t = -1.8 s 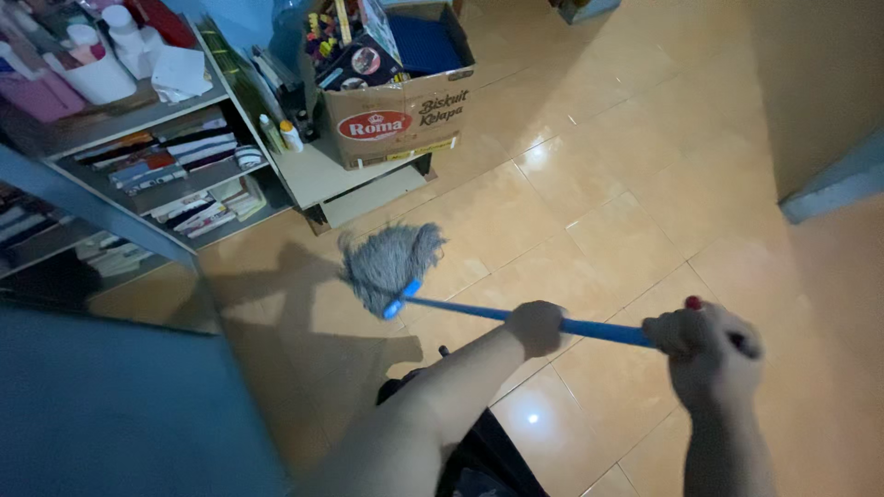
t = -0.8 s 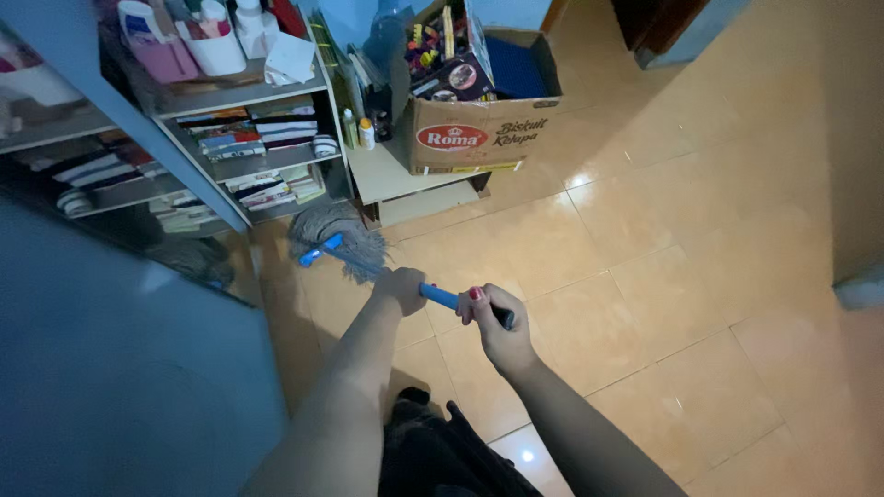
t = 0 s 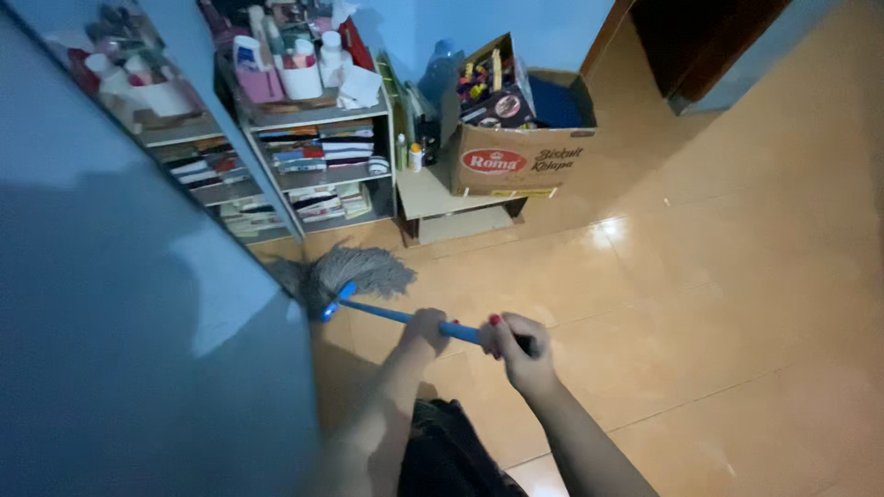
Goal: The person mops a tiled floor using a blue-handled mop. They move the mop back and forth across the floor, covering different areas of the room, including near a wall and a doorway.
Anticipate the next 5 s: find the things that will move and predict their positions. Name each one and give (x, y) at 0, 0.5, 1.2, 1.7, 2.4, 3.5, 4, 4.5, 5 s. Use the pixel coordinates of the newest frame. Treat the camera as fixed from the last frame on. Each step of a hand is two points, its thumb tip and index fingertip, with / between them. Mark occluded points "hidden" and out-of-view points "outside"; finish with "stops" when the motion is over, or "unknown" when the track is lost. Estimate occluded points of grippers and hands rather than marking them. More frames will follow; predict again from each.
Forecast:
blue-handled string mop: (343, 302) (358, 296) (213, 267) (242, 286) (271, 329) (333, 303) (318, 319) (337, 385) (471, 319)
left hand: (456, 320)/(442, 330) (496, 343)/(479, 354) (304, 335)/(309, 326) (379, 331)/(371, 333) (428, 340)/(427, 340) (458, 354)/(451, 357) (466, 372)/(450, 378) (479, 389)/(463, 402) (586, 383)/(566, 392)
right hand: (494, 316)/(495, 347) (536, 347)/(517, 360) (271, 377)/(271, 387) (358, 331)/(350, 345) (417, 317)/(418, 330) (468, 369)/(457, 389) (467, 407)/(464, 431) (507, 424)/(519, 455) (673, 428)/(665, 450)

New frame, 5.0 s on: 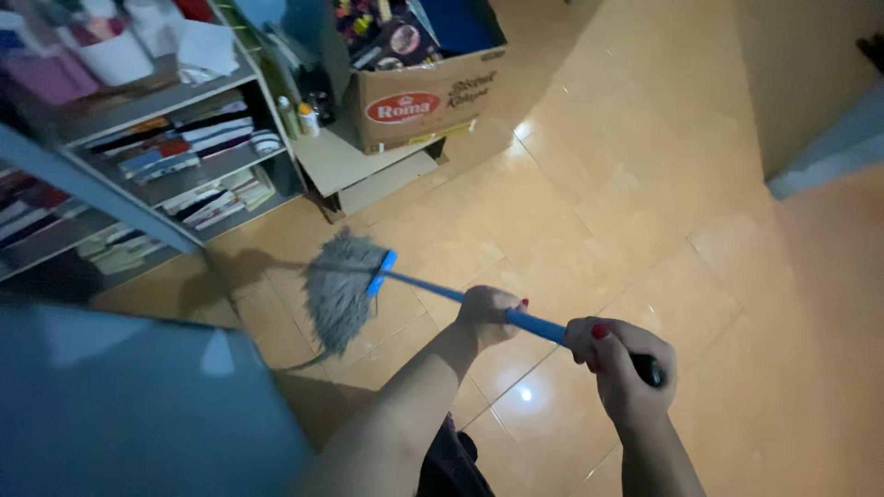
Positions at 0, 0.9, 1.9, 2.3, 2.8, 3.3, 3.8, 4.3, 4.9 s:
blue-handled string mop: (387, 273) (479, 256) (336, 305) (441, 356) (559, 251) (592, 220) (483, 259) (366, 328) (576, 262)
left hand: (525, 306)/(508, 320) (572, 338)/(560, 336) (416, 319)/(407, 330) (510, 333)/(503, 347) (609, 269)/(604, 280) (647, 291)/(628, 293) (562, 282)/(547, 293) (454, 339)/(439, 342) (641, 272)/(626, 275)
right hand: (599, 333)/(595, 357) (674, 340)/(653, 373) (464, 363)/(484, 378) (621, 357)/(619, 373) (738, 284)/(733, 314) (765, 294)/(745, 321) (658, 258)/(657, 292) (513, 344)/(513, 353) (757, 268)/(753, 296)

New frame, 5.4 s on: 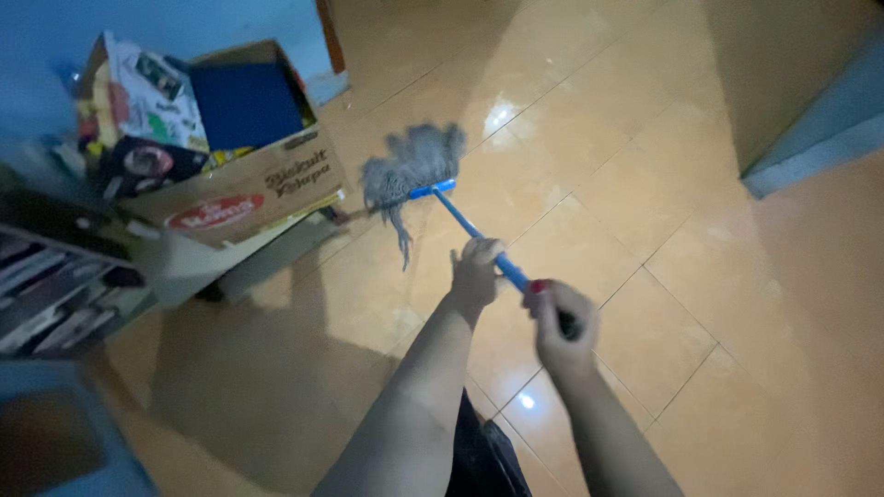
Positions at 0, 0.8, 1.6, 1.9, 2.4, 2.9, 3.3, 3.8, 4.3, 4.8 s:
blue-handled string mop: (437, 192) (219, 309) outside outside (33, 461) (332, 315) (344, 217) (334, 148) (447, 299) (501, 320)
left hand: (516, 273)/(504, 252) (376, 291)/(373, 291) (87, 351)/(73, 368) (95, 393)/(86, 417) (280, 397)/(245, 411) (489, 338)/(463, 350) (447, 277)/(429, 278) (411, 265)/(410, 225) (584, 419)/(573, 404) (612, 420)/(585, 426)
right hand: (541, 286)/(527, 302) (347, 268)/(352, 307) outside outside outside (504, 431)/(502, 468) (437, 314)/(437, 337) (396, 238)/(404, 254) (649, 468)/(624, 470) outside

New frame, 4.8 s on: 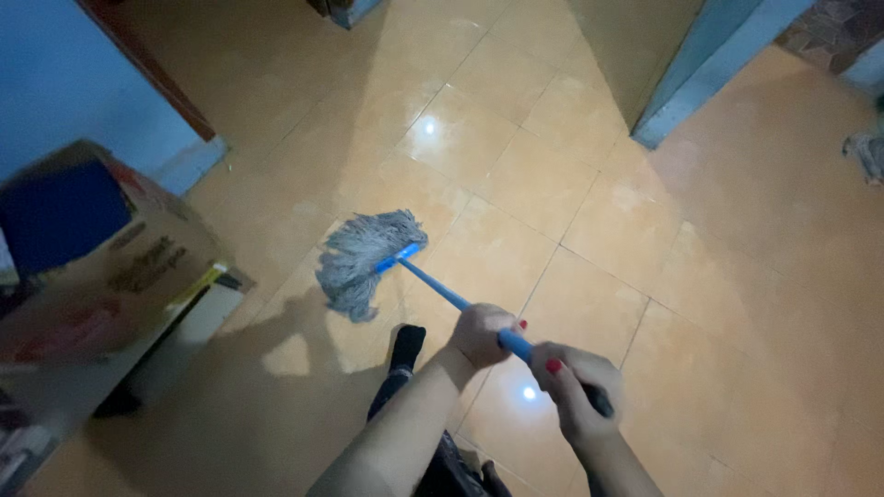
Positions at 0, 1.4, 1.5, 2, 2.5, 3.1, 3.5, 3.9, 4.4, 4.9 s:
blue-handled string mop: (401, 260) (419, 280) (434, 294) (357, 273) (254, 210) (422, 278) (546, 308) (455, 251) (279, 175) (359, 150)
left hand: (524, 328)/(505, 340) (571, 352)/(549, 361) (577, 362)/(558, 372) (463, 316)/(453, 327) (356, 288)/(345, 255) (584, 327)/(563, 340) (692, 359)/(666, 372) (568, 273)/(557, 286) (375, 222)/(365, 224) (495, 207)/(479, 219)
right hand: (557, 362)/(551, 389) (659, 403)/(677, 433) (669, 409)/(683, 444) (495, 357)/(510, 374) (355, 303)/(365, 299) (655, 349)/(667, 375) (805, 404)/(808, 440) (627, 272)/(630, 306) (396, 236)/(392, 237) (530, 193)/(536, 217)

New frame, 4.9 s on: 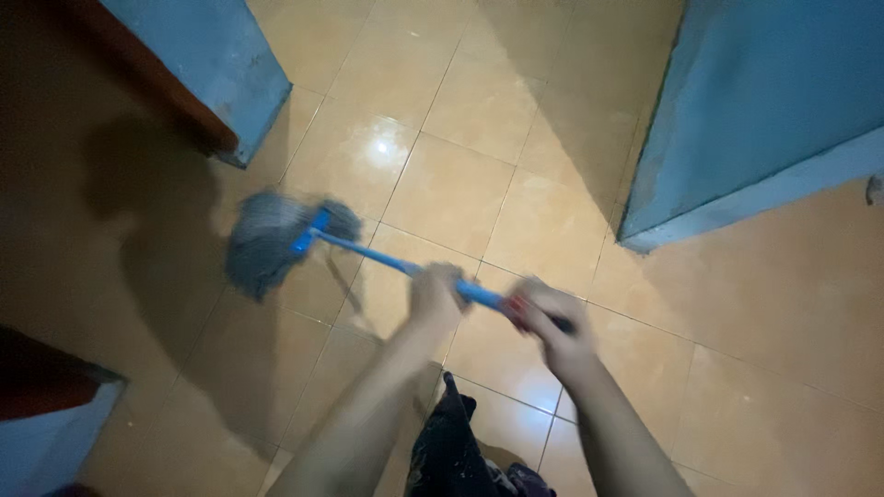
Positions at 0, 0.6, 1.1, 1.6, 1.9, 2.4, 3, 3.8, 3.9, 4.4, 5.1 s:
blue-handled string mop: (315, 232) (484, 274) (449, 171) (368, 89) (403, 72) (520, 132) (621, 200) (635, 54) (648, 42) (705, 178) (820, 242)
left hand: (479, 280)/(461, 294) (619, 330)/(595, 347) (548, 245)/(532, 259) (435, 157)/(419, 155) (473, 141)/(462, 143) (618, 261)/(591, 257) (714, 289)/(694, 293) (656, 174)/(651, 163) (654, 179)/(661, 146) (779, 331)/(805, 296) (810, 355)/(799, 356)
right hand: (519, 303)/(526, 328) (691, 368)/(703, 394) (605, 258)/(608, 280) (470, 150)/(473, 153) (527, 131)/(526, 134) (682, 296)/(685, 307) (825, 287)/(814, 319) (696, 152)/(690, 161) (699, 144)/(695, 154) outside outside

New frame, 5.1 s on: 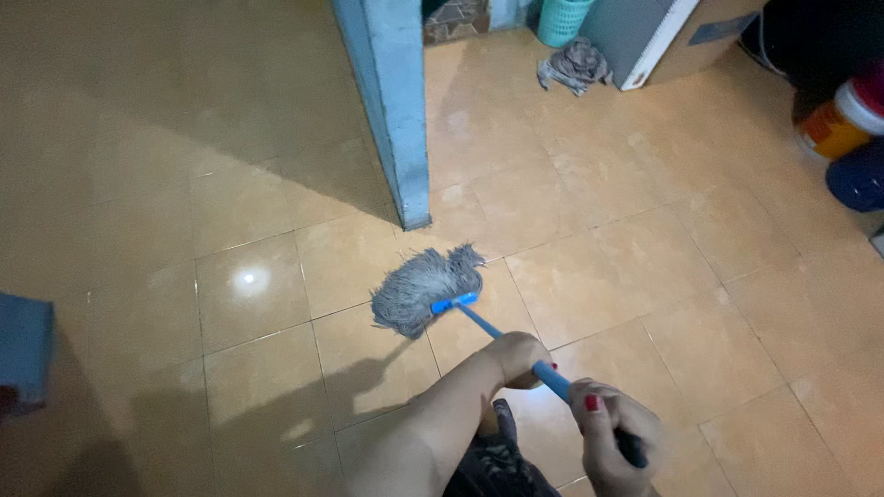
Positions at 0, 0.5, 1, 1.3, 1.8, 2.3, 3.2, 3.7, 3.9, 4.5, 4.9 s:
blue-handled string mop: (457, 304) (360, 262) (297, 336) (225, 435) outside outside (227, 383) outside outside (103, 406) (225, 316)
left hand: (543, 371)/(540, 376) (483, 302)/(477, 307) (453, 302)/(448, 312) (379, 352)/(377, 366) (226, 439)/(224, 452) (226, 435)/(225, 446) (383, 350)/(387, 350) (188, 405)/(183, 422) (182, 454)/(179, 474) (291, 369)/(289, 386) (385, 323)/(381, 337)
right hand: (595, 394)/(601, 431) (527, 309)/(527, 340) (494, 293)/(516, 313) (389, 365)/(417, 371) (193, 471)/(209, 475) (212, 493)/outside (401, 344)/(408, 379) (137, 466)/(158, 476) outside (295, 402)/(303, 421) (398, 337)/(393, 359)

